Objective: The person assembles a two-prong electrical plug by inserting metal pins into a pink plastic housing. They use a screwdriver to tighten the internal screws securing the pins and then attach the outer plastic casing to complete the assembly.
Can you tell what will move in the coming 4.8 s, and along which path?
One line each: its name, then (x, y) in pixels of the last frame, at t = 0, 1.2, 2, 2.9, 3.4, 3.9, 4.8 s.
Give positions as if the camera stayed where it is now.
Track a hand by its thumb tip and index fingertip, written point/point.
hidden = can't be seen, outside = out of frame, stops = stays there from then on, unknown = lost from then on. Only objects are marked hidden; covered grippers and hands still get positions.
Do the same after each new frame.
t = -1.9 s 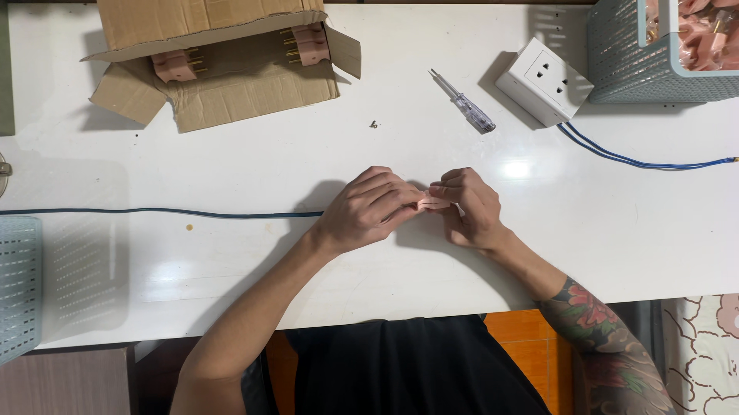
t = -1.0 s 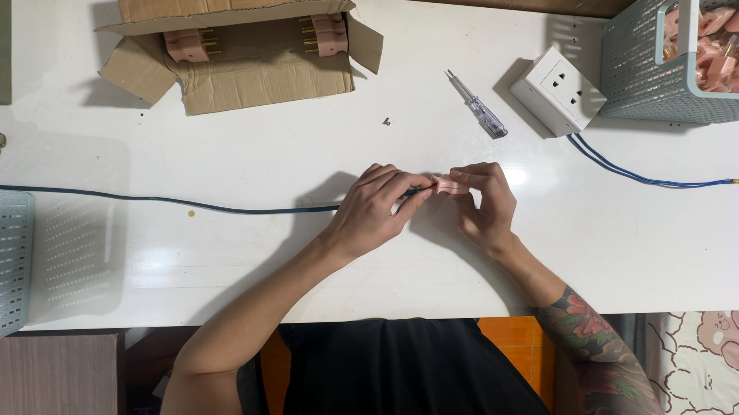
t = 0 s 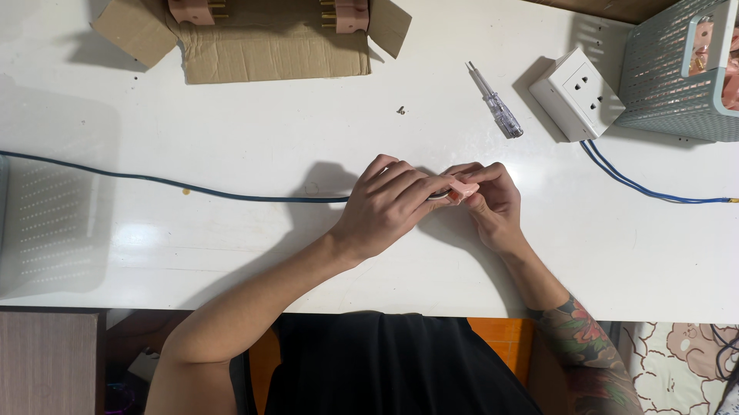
pink plug body with brass prongs: (463, 193) (461, 177) (459, 174) (454, 172) (468, 179) (459, 206) (456, 226)
pink plug cover: (464, 187) (463, 171) (459, 169) (457, 177) (468, 184) (459, 201) (453, 229)
dark blue power cable: (199, 189) (198, 194) (203, 176) (201, 170) (208, 159) (211, 152) (229, 150)
left hand: (452, 193)/(451, 178) (436, 177)/(448, 178) (436, 173)/(434, 168) (440, 184)/(445, 160) (450, 191)/(456, 176) (449, 189)/(440, 202) (446, 233)/(443, 230)
right hand: (470, 198)/(466, 182) (471, 183)/(464, 160) (466, 178)/(461, 163) (454, 186)/(465, 164) (460, 187)/(470, 174) (451, 206)/(464, 196) (456, 230)/(463, 231)

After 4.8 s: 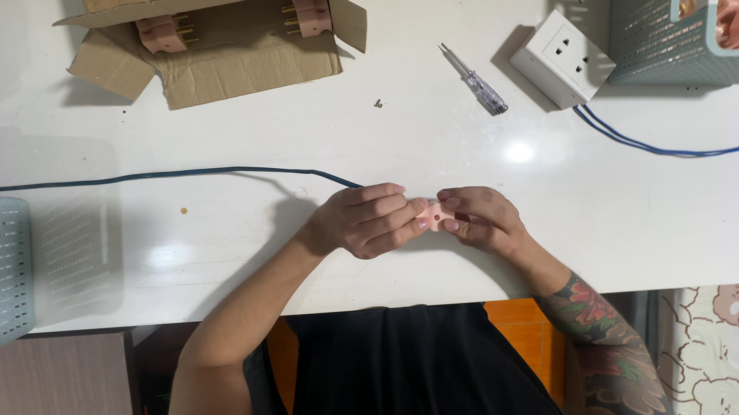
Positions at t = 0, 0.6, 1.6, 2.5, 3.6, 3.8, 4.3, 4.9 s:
pink plug body with brass prongs: (438, 214) (425, 168) (350, 99) (390, 117) (401, 149) (410, 174) (412, 190) (426, 191)
pink plug cover: (435, 218) (427, 170) (344, 96) (386, 121) (398, 151) (411, 169) (413, 184) (426, 184)
dark blue power cable: (201, 171) (187, 184) (166, 212) (181, 212) (184, 220) (187, 219) (187, 206) (188, 199)
left hand: (426, 223)/(423, 220) (416, 181)/(424, 160) (337, 112)/(347, 117) (387, 131)/(391, 128) (388, 150)/(392, 136) (400, 159)/(407, 162) (403, 168)/(408, 172) (413, 179)/(420, 166)
right hand: (443, 218)/(446, 218) (433, 172)/(434, 149) (393, 107)/(393, 99) (381, 132)/(390, 138) (401, 111)/(404, 105) (417, 124)/(419, 123) (423, 175)/(417, 174) (431, 194)/(434, 185)

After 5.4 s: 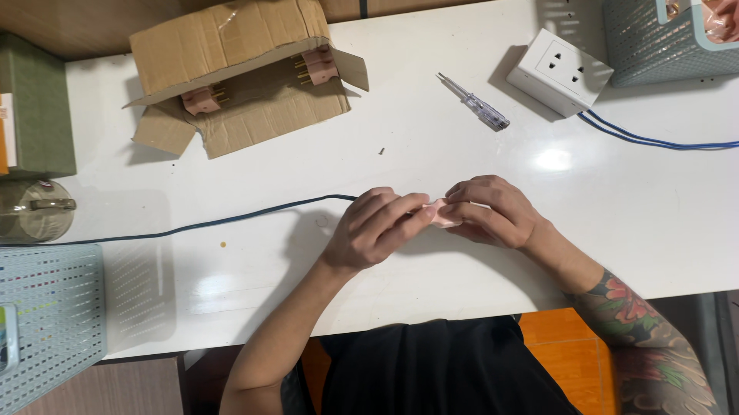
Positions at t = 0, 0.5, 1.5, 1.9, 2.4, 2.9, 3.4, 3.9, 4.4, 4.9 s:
pink plug body with brass prongs: (443, 217) (444, 234) (455, 215) (462, 207) (467, 214) (476, 230) (473, 230) (453, 226) (446, 229) (428, 199)
pink plug cover: (442, 211) (443, 228) (455, 210) (462, 201) (467, 208) (475, 222) (472, 221) (449, 219) (443, 222) (427, 192)
dark blue power cable: (222, 221) (229, 215) (236, 228) (229, 234) (221, 249) (230, 241) (232, 245) (225, 234) (212, 239) (185, 235)
clear-handled tester screwdriver: (476, 105) (476, 105) (476, 105) (476, 105) (476, 105) (476, 105) (476, 105) (476, 105) (480, 101) (642, 216)
left hand: (429, 212)/(432, 210) (431, 227)/(434, 239) (442, 219)/(437, 197) (434, 212)/(433, 202) (437, 227)/(433, 206) (464, 243)/(450, 215) (477, 248)/(445, 221) (427, 221)/(438, 225) (438, 216)/(439, 223) (413, 179)/(417, 199)
right hand: (443, 216)/(447, 209) (448, 235)/(450, 230) (455, 216)/(461, 202) (465, 208)/(475, 193) (469, 215)/(484, 200) (480, 227)/(496, 212) (476, 222)/(495, 214) (485, 193)/(489, 159) (491, 113)/(499, 109) (718, 250)/(658, 212)

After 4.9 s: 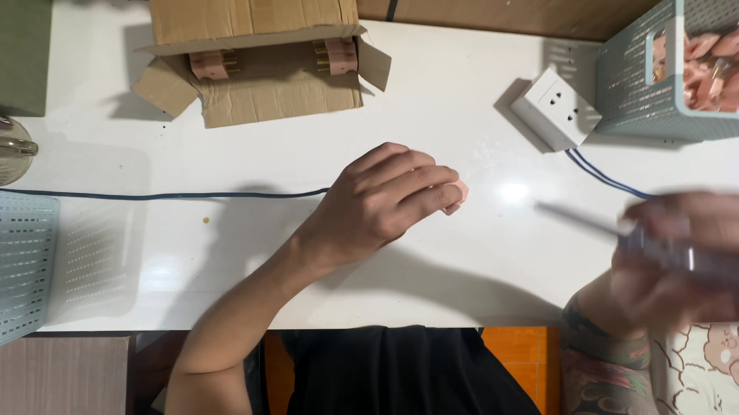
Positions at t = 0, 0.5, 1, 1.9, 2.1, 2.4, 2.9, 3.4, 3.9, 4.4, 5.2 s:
pink plug body with brass prongs: (458, 196) (480, 171) (480, 168) (480, 164) (483, 170) (481, 173) (485, 178) (481, 171) (429, 188) stops
pink plug cover: (458, 189) (480, 164) (478, 163) (479, 157) (482, 164) (481, 167) (487, 170) (482, 165) (430, 185) stops
clear-handled tester screwdriver: (641, 240) (546, 282) (536, 277) (550, 260) (544, 264) (536, 266) (554, 283) (611, 158) (490, 147) stops
left hand: (445, 176)/(449, 194) (482, 157)/(478, 167) (481, 165)/(521, 162) (475, 154)/(475, 165) (479, 153)/(478, 171) (478, 156)/(476, 174) (476, 164)/(480, 180) (463, 185)/(473, 165) (423, 189)/(413, 195) (405, 196)/(413, 194) (417, 195)/(425, 168)
right hand: (711, 274)/(656, 238) (545, 307)/(582, 320) (529, 297)/(565, 302) (538, 290)/(553, 245) (510, 292)/(567, 277) (507, 293)/(567, 283) (537, 319)/(597, 313) (613, 166)/(597, 168) (493, 179)/(486, 172) (433, 191)/(424, 164) (434, 190)/(434, 173)

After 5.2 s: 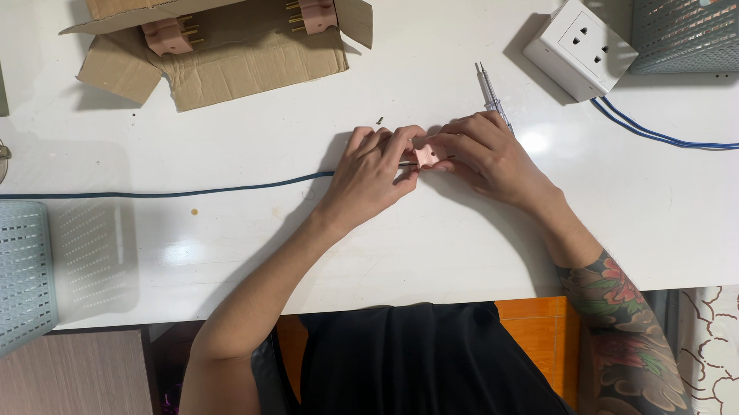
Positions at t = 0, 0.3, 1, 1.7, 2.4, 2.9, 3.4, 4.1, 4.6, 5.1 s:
pink plug body with brass prongs: (427, 158) (424, 159) (436, 154) (435, 150) stops
pink plug cover: (426, 153) (424, 156) (432, 168) stops
dark blue power cable: (182, 194) (182, 192) (187, 189) (191, 190) (192, 191) (191, 193) (194, 191) stops
left hand: (415, 169)/(421, 140) (413, 175)/(413, 140) (423, 164)/(420, 152) (422, 162)/(410, 146) (416, 159)/(410, 165) (418, 152)/(419, 147) (425, 156)/(423, 153) (429, 160)/(431, 165) (425, 147)/(425, 144) (419, 151)/(421, 142)
right hand: (433, 164)/(433, 144) (434, 166)/(434, 147) (438, 165)/(433, 148) (433, 161)/(432, 152) (433, 153)/(430, 145) (433, 154)/(430, 148) (436, 153)/(432, 147) (433, 157)/(426, 151) (435, 159)/(427, 129) (437, 157)/(429, 128)

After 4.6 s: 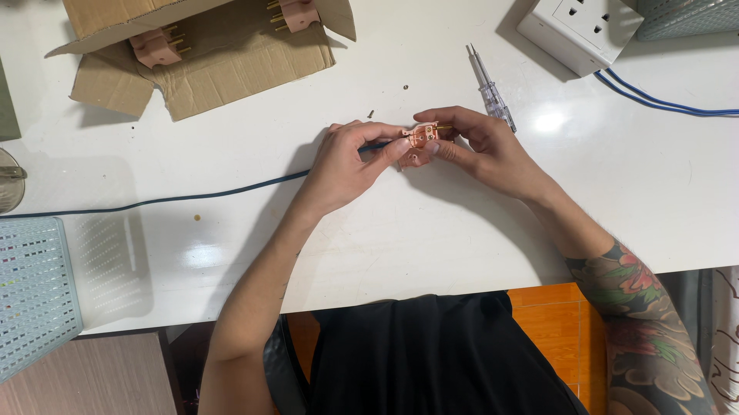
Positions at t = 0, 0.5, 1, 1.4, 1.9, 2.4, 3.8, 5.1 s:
pink plug body with brass prongs: (421, 135) (423, 137) (422, 137) (415, 139) (404, 128) (396, 123) (419, 147) (405, 138)
pink plug cover: (416, 158) (416, 158) (416, 158) (416, 158) (416, 158) (407, 158) (418, 177) (411, 184)
dark blue power cable: (185, 197) (183, 197) (182, 197) (179, 198) (171, 199) (165, 199) (178, 197) (167, 204)
left hand: (410, 139)/(412, 136) (405, 144)/(409, 133) (409, 138)/(414, 145) (394, 137)/(405, 127) (392, 136)/(390, 125) (385, 130)/(385, 118) (407, 154)/(409, 141) (393, 144)/(397, 129)
right hand: (423, 151)/(414, 120) (425, 148)/(416, 119) (426, 151)/(417, 111) (431, 142)/(422, 116) (442, 140)/(444, 118) (424, 159)/(410, 156) (420, 157)/(418, 140) (420, 190)/(419, 182)

